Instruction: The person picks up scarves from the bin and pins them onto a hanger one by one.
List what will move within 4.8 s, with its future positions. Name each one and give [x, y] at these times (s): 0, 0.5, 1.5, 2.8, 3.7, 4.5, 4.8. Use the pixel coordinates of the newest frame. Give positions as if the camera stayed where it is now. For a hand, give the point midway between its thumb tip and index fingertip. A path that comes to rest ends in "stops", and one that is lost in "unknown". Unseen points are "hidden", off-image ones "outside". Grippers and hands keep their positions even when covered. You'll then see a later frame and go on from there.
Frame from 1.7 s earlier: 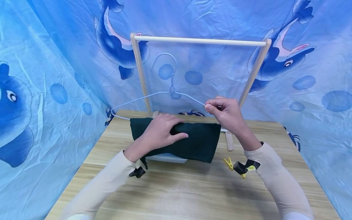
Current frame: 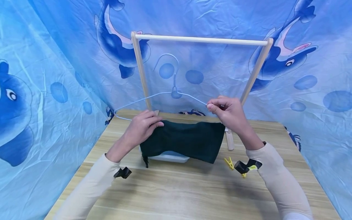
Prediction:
left hand: [160, 123] [157, 114] [162, 131] [135, 106] [133, 109] [128, 108] [128, 107]
right hand: [205, 106] [203, 113] [205, 107] [206, 107] [205, 105] [204, 106] [209, 105]

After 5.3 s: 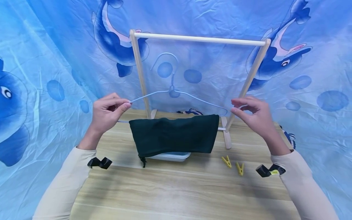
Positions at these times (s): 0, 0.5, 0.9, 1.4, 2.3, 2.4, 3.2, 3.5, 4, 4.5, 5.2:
yellow clothespin: [240, 169] [240, 169] [240, 169] [240, 169] [240, 168] [241, 168] [243, 161] [241, 154] [236, 141] [228, 125] [198, 109]
right hand: [231, 106] [242, 126] [241, 147] [239, 161] [236, 164] [237, 164] [239, 161] [238, 153] [237, 142] [232, 126] [202, 108]

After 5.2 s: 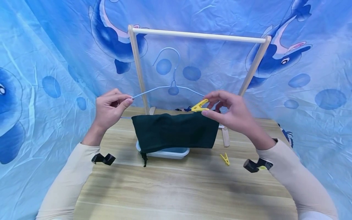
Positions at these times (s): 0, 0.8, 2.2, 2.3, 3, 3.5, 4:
yellow clothespin: [200, 106] [158, 108] [138, 113] stops
right hand: [202, 106] [154, 107] [132, 107] [131, 107] [130, 108] [142, 107] [178, 108]

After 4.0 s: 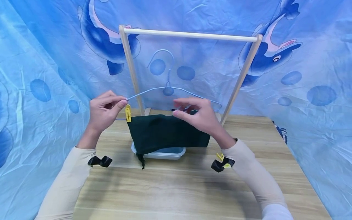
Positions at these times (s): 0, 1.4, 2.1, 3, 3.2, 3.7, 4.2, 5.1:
yellow clothespin: [221, 158] [221, 158] [221, 156] [221, 151] [221, 149] [222, 145] [225, 128] [224, 106]
right hand: [171, 108] [217, 148] [217, 154] [217, 152] [217, 151] [220, 145] [226, 129] [228, 106]

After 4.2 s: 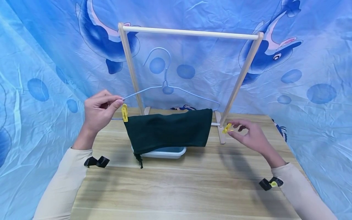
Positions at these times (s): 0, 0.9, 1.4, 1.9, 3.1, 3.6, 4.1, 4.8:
yellow clothespin: [228, 128] [227, 107] [219, 104] [214, 107] [212, 110] [213, 107] [213, 111] [214, 112]
right hand: [227, 128] [229, 105] [220, 103] [216, 104] [210, 111] [210, 109] [214, 104] [193, 95]

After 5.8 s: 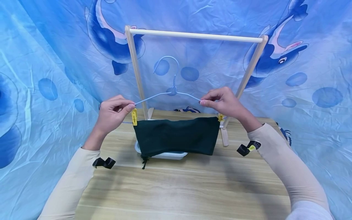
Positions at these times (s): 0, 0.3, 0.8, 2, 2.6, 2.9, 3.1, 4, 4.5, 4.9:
light blue wire hanger: [174, 92] [174, 92] [178, 92] [207, 82] [225, 77] [233, 74] [239, 71] [251, 46] [240, 44] [230, 48]
dark green scarf: [177, 136] [178, 136] [179, 136] [199, 133] [212, 131] [220, 130] [225, 129] [237, 109] [228, 102] [221, 101]
yellow clothespin: [134, 117] [135, 117] [136, 116] [157, 106] [171, 100] [179, 95] [183, 92] [200, 68] [198, 63] [194, 65]
yellow clothespin: [221, 117] [222, 117] [223, 117] [253, 118] [272, 121] [281, 122] [287, 121] [296, 101] [275, 95] [261, 98]
left hand: [129, 106] [130, 106] [132, 107] [124, 105] [131, 92] [136, 90] stops
right hand: [198, 103] [199, 102] [202, 101] [232, 97] [252, 96] [262, 93] [267, 91] [276, 67] [260, 62] [249, 67]

